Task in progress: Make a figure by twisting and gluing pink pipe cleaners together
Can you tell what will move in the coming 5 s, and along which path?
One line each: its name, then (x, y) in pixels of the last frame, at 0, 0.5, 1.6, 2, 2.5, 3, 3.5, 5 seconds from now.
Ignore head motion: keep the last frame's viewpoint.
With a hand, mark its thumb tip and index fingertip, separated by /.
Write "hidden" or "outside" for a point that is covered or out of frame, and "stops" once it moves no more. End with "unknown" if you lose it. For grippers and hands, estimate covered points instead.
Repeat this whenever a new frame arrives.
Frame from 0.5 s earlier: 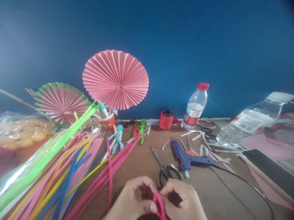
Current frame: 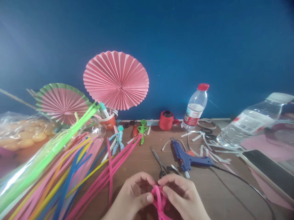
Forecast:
pink pipe cleaner figure: (159, 202) (159, 198) (144, 199) (139, 195) (144, 198) (147, 195) (146, 198) (146, 198)
blue hot glue gun: (184, 158) (184, 158) (184, 158) (179, 154) (179, 146) (188, 143) (172, 175) (168, 180)
white paper strip: (165, 144) (165, 144) (165, 144) (165, 144) (163, 145) (160, 145) (141, 160) (139, 165)
left hand: (155, 198)/(153, 186) (152, 192)/(152, 185) (147, 188)/(147, 188) (141, 183)/(145, 182) (146, 187)/(150, 186) (143, 184)/(146, 177) (131, 170)/(131, 172) (133, 170)/(134, 176)
right hand: (160, 187)/(160, 185) (167, 181)/(162, 180) (161, 196)/(162, 191) (194, 171)/(177, 160) (194, 156)/(182, 144) (191, 150)/(191, 158) (180, 185)/(170, 172) (179, 188)/(167, 178)

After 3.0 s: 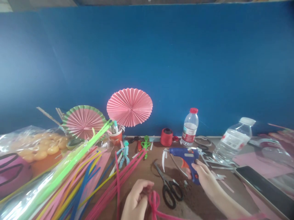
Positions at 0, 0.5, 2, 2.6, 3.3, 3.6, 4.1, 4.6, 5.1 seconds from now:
blue hot glue gun: (187, 157) (174, 186) (171, 190) (172, 189) (172, 188) (170, 188) (170, 191) stops
white paper strip: (164, 159) (147, 172) (145, 176) (146, 174) (144, 173) (144, 174) (145, 176) (145, 178) (142, 186)
left hand: (150, 193)/(152, 186) (141, 178)/(140, 181) (142, 179)/(142, 186) (145, 182)/(147, 184) (144, 180)/(146, 183) (143, 180)/(145, 182) (142, 180)/(143, 187) stops
right hand: (190, 163)/(191, 171) (183, 195)/(173, 183) (182, 198)/(170, 187) (182, 197)/(172, 185) (181, 196)/(171, 183) (182, 195)/(171, 184) (181, 198)/(170, 187) stops

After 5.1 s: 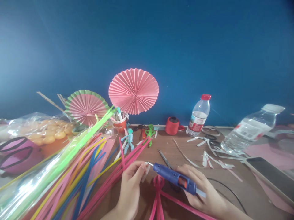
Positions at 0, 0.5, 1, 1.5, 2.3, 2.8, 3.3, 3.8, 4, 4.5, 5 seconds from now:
blue hot glue gun: (176, 178) (181, 163) (188, 151) (202, 172) (198, 181) (198, 179) (198, 180) stops
white paper strip: (147, 171) (145, 157) (154, 160) hidden hidden (164, 158) hidden hidden hidden (164, 158) (163, 159)
left hand: (145, 164)/(147, 171) (142, 164)/(143, 164) (152, 167)/(153, 172) (163, 157)/(169, 155) (171, 153)/(170, 156) (161, 147)/(161, 152) (171, 152)/(170, 152) (170, 151)/(170, 152) (170, 152)/(170, 153) (167, 149)/(168, 152) (170, 153)/(169, 153)
right hand: (187, 186)/(177, 174) (189, 172)/(183, 167) (192, 158)/(188, 160) (189, 169)/(190, 170) (192, 177)/(186, 176) (188, 174)/(188, 175) (190, 174)/(190, 177) (191, 177)/(187, 175) (190, 177)/(187, 175) (191, 179)/(185, 176) (192, 180)/(186, 176)

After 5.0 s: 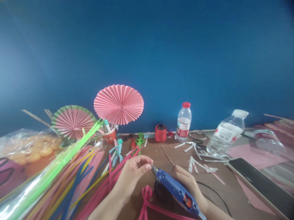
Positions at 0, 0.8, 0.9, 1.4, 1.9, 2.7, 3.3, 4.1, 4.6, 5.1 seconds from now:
pink pipe cleaner figure: (147, 199) (147, 199) (147, 199) (147, 199) (147, 199) (147, 199) (150, 200) (156, 197) (155, 199) (155, 201)
blue hot glue gun: (177, 191) (180, 187) (180, 187) (180, 180) (184, 164) (183, 159) (174, 161) (171, 164) stops
left hand: (152, 164)/(152, 164) (138, 152)/(140, 152) (139, 152)/(141, 152) (140, 155)/(138, 167) (145, 161)/(143, 166) (147, 164)/(141, 174) (148, 200)/(147, 200) (154, 193)/(153, 196) (151, 189)/(151, 197) (150, 192)/(153, 198)
right hand: (171, 191)/(168, 187) (170, 185)/(173, 187) (170, 185)/(173, 187) (171, 179)/(177, 185) (175, 170)/(173, 167) (177, 164)/(174, 162) (173, 165)/(173, 161) (170, 181)/(167, 181) (160, 195)/(160, 197) (157, 192)/(159, 198)

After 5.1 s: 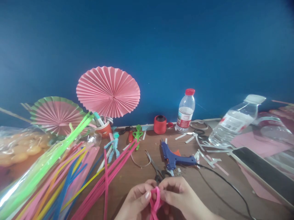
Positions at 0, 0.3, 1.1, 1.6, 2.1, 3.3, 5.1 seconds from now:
pink pipe cleaner figure: (155, 202) (156, 203) (157, 204) (157, 206) (156, 203) (159, 203) (129, 178)
left hand: (150, 193)/(153, 198) (149, 194)/(154, 201) (151, 199)/(154, 204) (152, 200)/(153, 202) (151, 195)/(153, 199) (153, 197)/(160, 206) (127, 182)/(127, 183)
right hand: (157, 192)/(160, 197) (162, 190)/(167, 204) (162, 193)/(165, 201) (161, 193)/(163, 203) (160, 191)/(163, 199) (164, 188)/(170, 204) (174, 187)/(168, 185)

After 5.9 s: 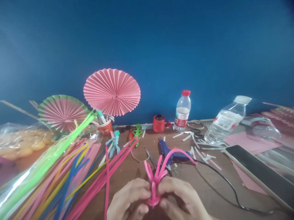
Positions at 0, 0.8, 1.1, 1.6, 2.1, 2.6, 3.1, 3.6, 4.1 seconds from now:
pink pipe cleaner figure: (154, 188) (156, 193) (156, 192) (155, 193) (152, 194) outside hidden outside hidden
left hand: (150, 206)/(151, 197) (150, 200)/(154, 204) (151, 199)/(154, 202) (152, 200)/(153, 206) (145, 180)/(147, 192) (148, 202)/(144, 215) unknown
right hand: (158, 204)/(155, 201) (161, 200)/(155, 200) (159, 197)/(159, 204) (159, 203)/(157, 210) (160, 191)/(158, 193) outside/(160, 207) unknown

